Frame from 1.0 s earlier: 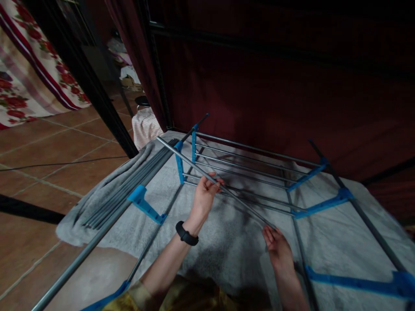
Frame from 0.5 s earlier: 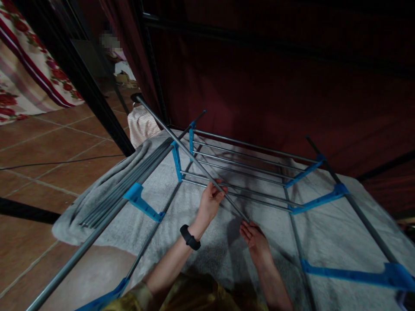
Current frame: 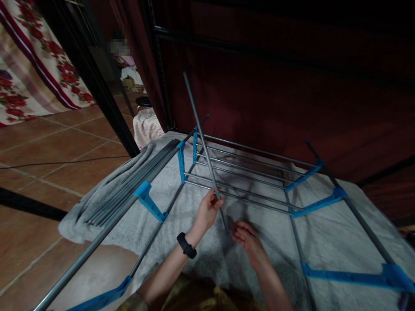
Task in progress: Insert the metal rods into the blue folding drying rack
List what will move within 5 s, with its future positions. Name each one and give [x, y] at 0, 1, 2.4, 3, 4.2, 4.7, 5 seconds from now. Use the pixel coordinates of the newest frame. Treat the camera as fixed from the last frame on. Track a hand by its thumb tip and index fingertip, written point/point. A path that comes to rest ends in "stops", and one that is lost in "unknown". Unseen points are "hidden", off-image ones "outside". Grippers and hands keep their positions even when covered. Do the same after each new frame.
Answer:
grey metal rod: [207, 156] [214, 147] [215, 185] [257, 172] [235, 211] [217, 146] [205, 167]
left hand: [225, 201]/[222, 192] [230, 212]/[224, 203] [237, 191]/[229, 188] [234, 200]/[235, 192] [227, 218]/[225, 217] [238, 193]/[231, 189] [249, 198]/[239, 193]
right hand: [239, 228]/[237, 225] [240, 207]/[237, 200] [277, 224]/[275, 221] [235, 226]/[237, 211] [285, 195]/[280, 189] [251, 232]/[245, 234] [269, 231]/[264, 228]

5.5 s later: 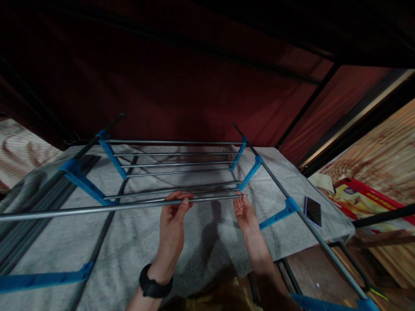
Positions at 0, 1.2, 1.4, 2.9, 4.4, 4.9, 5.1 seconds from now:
grey metal rod: [131, 206] [194, 204] [173, 208] [170, 189] [190, 179] [191, 175] [185, 176]
left hand: [188, 199]/[182, 194] [118, 224]/[95, 227] [114, 230]/[92, 234] [112, 199]/[93, 209] [93, 179]/[86, 185] [97, 168]/[85, 170] [97, 168]/[86, 170]
right hand: [243, 195]/[243, 195] [249, 189]/[255, 185] [244, 182]/[249, 182] [245, 176]/[246, 176] [242, 183]/[256, 179] [241, 182]/[256, 180] unknown

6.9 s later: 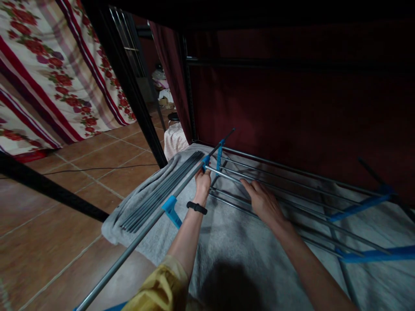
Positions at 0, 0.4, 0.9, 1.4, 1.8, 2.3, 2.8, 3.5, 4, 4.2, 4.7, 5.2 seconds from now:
left hand: [211, 168]/[210, 165] [211, 167]/[208, 164] [206, 171]/[207, 168] [208, 171]/[210, 170] [206, 175]/[209, 175] [206, 175]/[209, 174] [203, 182]/[204, 176] [210, 189]/[210, 184] [210, 189]/[211, 185] [210, 189]/[210, 184] [210, 190]/[210, 184] [209, 197]/[211, 190]
right hand: [255, 193]/[240, 181] [254, 196]/[240, 184] [251, 202]/[238, 191] [250, 201]/[238, 190] [251, 201]/[239, 189] [252, 198]/[239, 189] [248, 212]/[236, 201] [248, 207]/[242, 201] [246, 206]/[241, 202] [246, 206]/[240, 201] [246, 208]/[241, 199] [247, 216]/[243, 210]

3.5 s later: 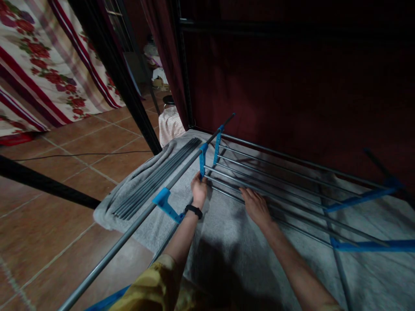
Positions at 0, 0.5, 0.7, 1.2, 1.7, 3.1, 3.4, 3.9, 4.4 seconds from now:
metal drying rack with blue brackets: [259, 203] [260, 203] [259, 202] [260, 204] [260, 204] [252, 200] stops
left hand: [206, 177]/[207, 173] [206, 178]/[207, 173] [206, 177]/[207, 172] [207, 179]/[207, 172] [205, 186]/[207, 179] [245, 202]/[248, 201] stops
right hand: [245, 197]/[239, 190] [243, 196]/[238, 191] [243, 195]/[237, 190] [243, 197]/[238, 188] [244, 205]/[240, 199] [333, 252]/[336, 246] [331, 245]/[336, 248] stops

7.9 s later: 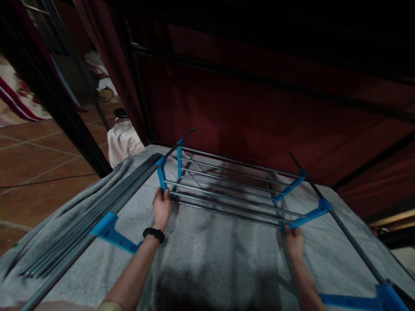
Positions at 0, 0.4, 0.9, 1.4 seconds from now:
grey metal rod: [233, 197] [232, 191] stops
left hand: [167, 191]/[168, 190] [172, 184]/[171, 185] stops
right hand: [287, 226]/[287, 229] [287, 217]/[286, 219] [283, 217]/[282, 220] [283, 218]/[282, 219]

